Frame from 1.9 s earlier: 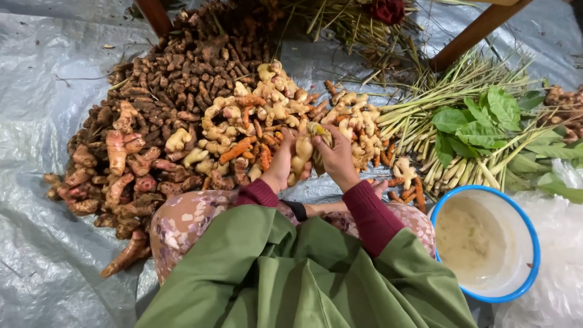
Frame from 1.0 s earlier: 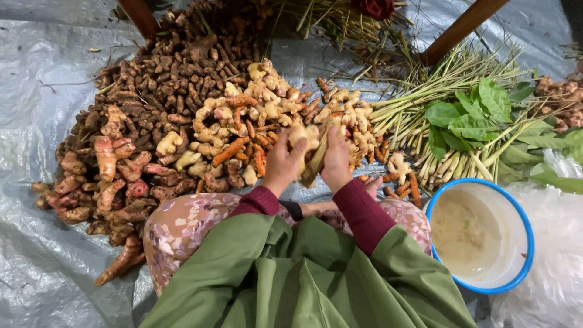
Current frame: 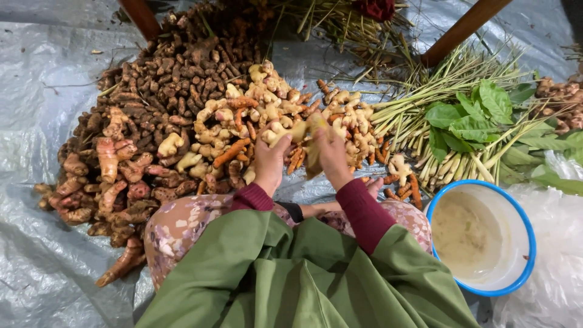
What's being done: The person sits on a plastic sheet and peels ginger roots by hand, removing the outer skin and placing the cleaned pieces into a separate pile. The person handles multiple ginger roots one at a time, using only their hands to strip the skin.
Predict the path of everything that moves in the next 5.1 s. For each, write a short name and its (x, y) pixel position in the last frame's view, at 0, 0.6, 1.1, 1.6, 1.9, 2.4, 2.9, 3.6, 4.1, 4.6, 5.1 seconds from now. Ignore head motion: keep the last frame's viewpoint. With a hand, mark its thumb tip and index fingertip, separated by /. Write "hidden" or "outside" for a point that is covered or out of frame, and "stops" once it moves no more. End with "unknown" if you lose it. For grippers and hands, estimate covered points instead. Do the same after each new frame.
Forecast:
yellowish-olive cloth: (314, 146) (326, 149) (322, 154) (321, 150) (358, 143) (361, 141) (326, 133) (305, 135) (308, 138) (284, 148) (297, 145)
pale knobbly ginger root: (286, 135) (308, 138) (307, 149) (309, 150) (289, 130) (264, 130) (280, 131) (295, 146) (294, 138) (279, 146) (276, 144)
small heap of ginger and turmeric pieces: (353, 125) (353, 125) (353, 125) (353, 125) (353, 125) (340, 134) (333, 140) (339, 138) stops
left hand: (293, 135)/(276, 122) (290, 130)/(284, 126) (315, 147)/(307, 149) (307, 152)/(304, 155) (280, 131)/(284, 137) (252, 128)/(259, 141) (273, 129)/(275, 137) (295, 147)/(298, 156) (293, 136)/(277, 129) (270, 126)/(288, 134) (284, 135)/(294, 138)
right hand: (308, 128)/(307, 125) (345, 118)/(326, 113) (338, 123)/(331, 129) (319, 126)/(320, 130) (374, 108)/(375, 113) (341, 135)/(364, 121) (317, 145)/(331, 129) (299, 129)/(304, 126) (305, 138)/(308, 128) (283, 145)/(286, 125) (295, 144)/(292, 129)

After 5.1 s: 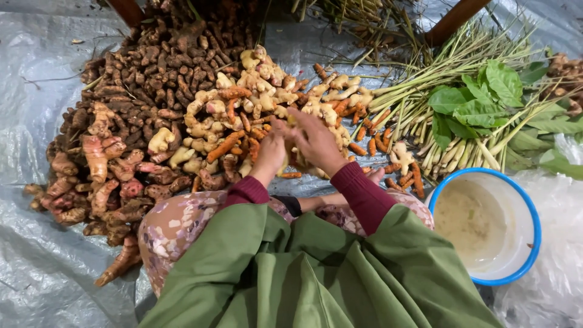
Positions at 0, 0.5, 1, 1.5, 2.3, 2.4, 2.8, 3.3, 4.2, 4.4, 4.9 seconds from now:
yellowish-olive cloth: (293, 132) (309, 131) (354, 125) (330, 147) (351, 130) (327, 137) (335, 134) (363, 137) (369, 117) (356, 148) (361, 147)
pale knobbly ginger root: (271, 132) (268, 130) (273, 131) (303, 128) (313, 119) (310, 119) (319, 111) hidden hidden hidden hidden
left hand: (278, 123)/(290, 125) (253, 113)/(259, 112) (258, 116)/(266, 123) (312, 125)/(310, 122) (303, 119)/(301, 118) (312, 120)/(316, 123) (315, 121)/(315, 110) (323, 142)/(324, 128) (326, 135)/(315, 136) (319, 121)/(304, 109) (313, 162)/(312, 146)
right hand: (291, 131)/(288, 115) (306, 132)/(308, 106) (349, 137)/(350, 117) (314, 130)/(315, 116) (345, 109)/(339, 96) (330, 113)/(311, 106) (333, 104)/(333, 112) (376, 111)/(385, 117) (379, 89)/(385, 86) (343, 148)/(335, 124) (368, 123)/(369, 110)

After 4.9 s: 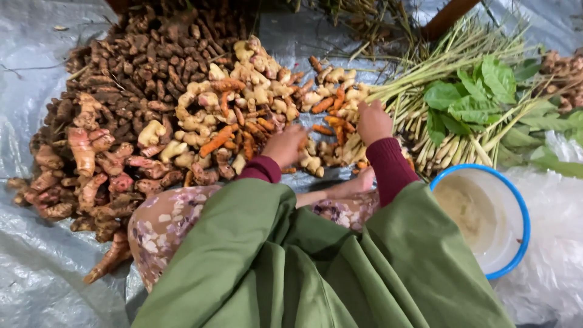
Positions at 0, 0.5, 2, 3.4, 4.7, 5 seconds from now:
yellowish-olive cloth: (355, 144) (321, 155) (353, 117) (324, 98) (304, 130) (285, 133)
small heap of ginger and turmeric pieces: (339, 121) (350, 123) (350, 133) (354, 125) (361, 132) (361, 132)
thick orange turmeric root: hidden hidden hidden hidden (276, 146) (274, 123)
left hand: (307, 159)/(306, 143) (303, 153)/(306, 143) (270, 141)/(279, 132) (264, 133)/(273, 123) (273, 118)/(277, 124) (272, 118)/(277, 114)
right hand: (363, 120)/(363, 107) (323, 157)/(318, 143) (364, 114)/(353, 112) (329, 99)/(321, 85) (297, 118)/(303, 109) (274, 130)/(274, 112)

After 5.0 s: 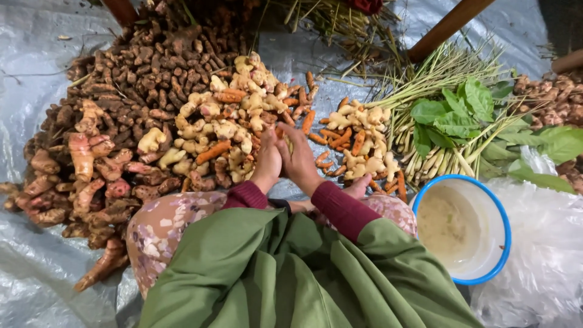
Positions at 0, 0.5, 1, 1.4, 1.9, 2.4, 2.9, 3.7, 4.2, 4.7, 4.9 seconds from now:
yellowish-olive cloth: (288, 144) (311, 149) (299, 143) (307, 143) (316, 143) (308, 150) (300, 135) (318, 140) (311, 141) (292, 149) (299, 138)
thick orange turmeric root: (278, 135) (295, 146) (285, 147) (286, 145) (298, 149) (294, 157) (295, 152) (296, 144) (282, 135) (277, 135) (280, 143)
left hand: (276, 130)/(280, 126) (296, 137)/(298, 139) (281, 140)/(284, 140) (274, 134)/(280, 134) (291, 138)/(292, 131) (291, 135)/(292, 132) (287, 135)/(291, 143) (284, 133)/(305, 144) (292, 131)/(287, 126) (270, 114)/(282, 119) (279, 126)/(287, 139)
right hand: (277, 141)/(278, 124) (318, 112)/(317, 127) (288, 135)/(287, 133) (307, 126)/(298, 130) (331, 114)/(322, 126) (310, 121)/(306, 136) (297, 126)/(300, 117) (333, 116)/(311, 119) (317, 121)/(311, 118) (292, 130)/(293, 124) (289, 133)/(296, 116)

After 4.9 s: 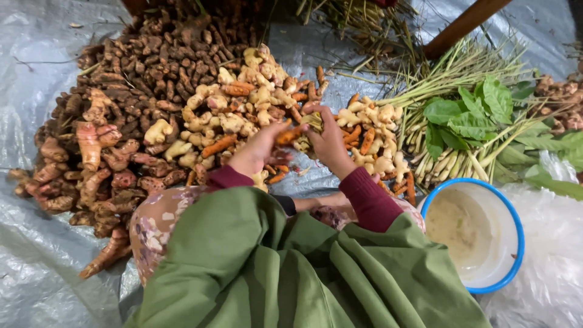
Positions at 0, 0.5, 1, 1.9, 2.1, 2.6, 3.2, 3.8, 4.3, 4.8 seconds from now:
yellowish-olive cloth: (310, 130) (320, 129) (322, 133) (298, 125) (300, 127) (301, 126) (298, 127) (318, 129) (310, 121) (314, 132)
thick orange turmeric root: (290, 135) (302, 130) (307, 136) (295, 120) (293, 127) (290, 145) (285, 145) (295, 135) (299, 137) (292, 133)
left hand: (289, 117)/(297, 131) (306, 137)/(298, 129) (308, 143)/(308, 132) (300, 136)/(299, 138) (299, 136)/(301, 146) (291, 130)/(302, 145) (285, 127)/(294, 139) (287, 122)/(303, 144) (293, 135)/(294, 138) (281, 125)/(290, 143)
right hand: (299, 125)/(307, 108) (314, 118)/(308, 104) (336, 101)/(322, 109) (299, 120)/(304, 99) (297, 119)/(302, 106) (289, 130)/(296, 107) (289, 133)/(292, 108) (326, 106)/(317, 94) (297, 120)/(306, 107) (314, 114)/(312, 97)

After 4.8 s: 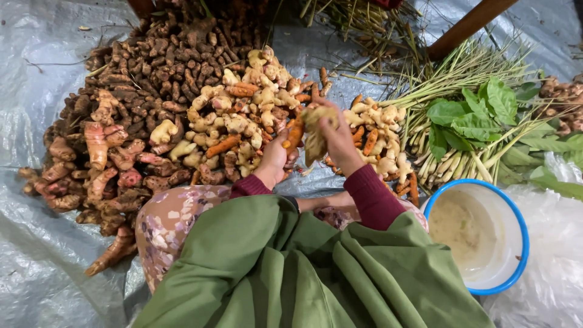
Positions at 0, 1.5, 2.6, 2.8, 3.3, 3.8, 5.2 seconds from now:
yellowish-olive cloth: (316, 132) (395, 113) (310, 159) (299, 139) (325, 141) (327, 143) (305, 139)
thick orange turmeric root: (295, 134) (378, 134) (375, 140) stops
slender orange turmeric root: hidden (319, 118) (276, 118) (291, 123) (305, 143) (311, 133) (288, 127)
left hand: (284, 125)/(292, 143) (263, 118)/(262, 111) (269, 116)/(283, 125) (289, 127)/(303, 131) (301, 134)/(307, 118) (311, 138)/(307, 130) (290, 131)/(281, 127)
right hand: (316, 114)/(314, 98) (380, 132)/(392, 116) (296, 155)/(292, 124) (294, 137)/(290, 113) (341, 106)/(328, 101) (339, 107)/(331, 96) (302, 123)/(306, 112)

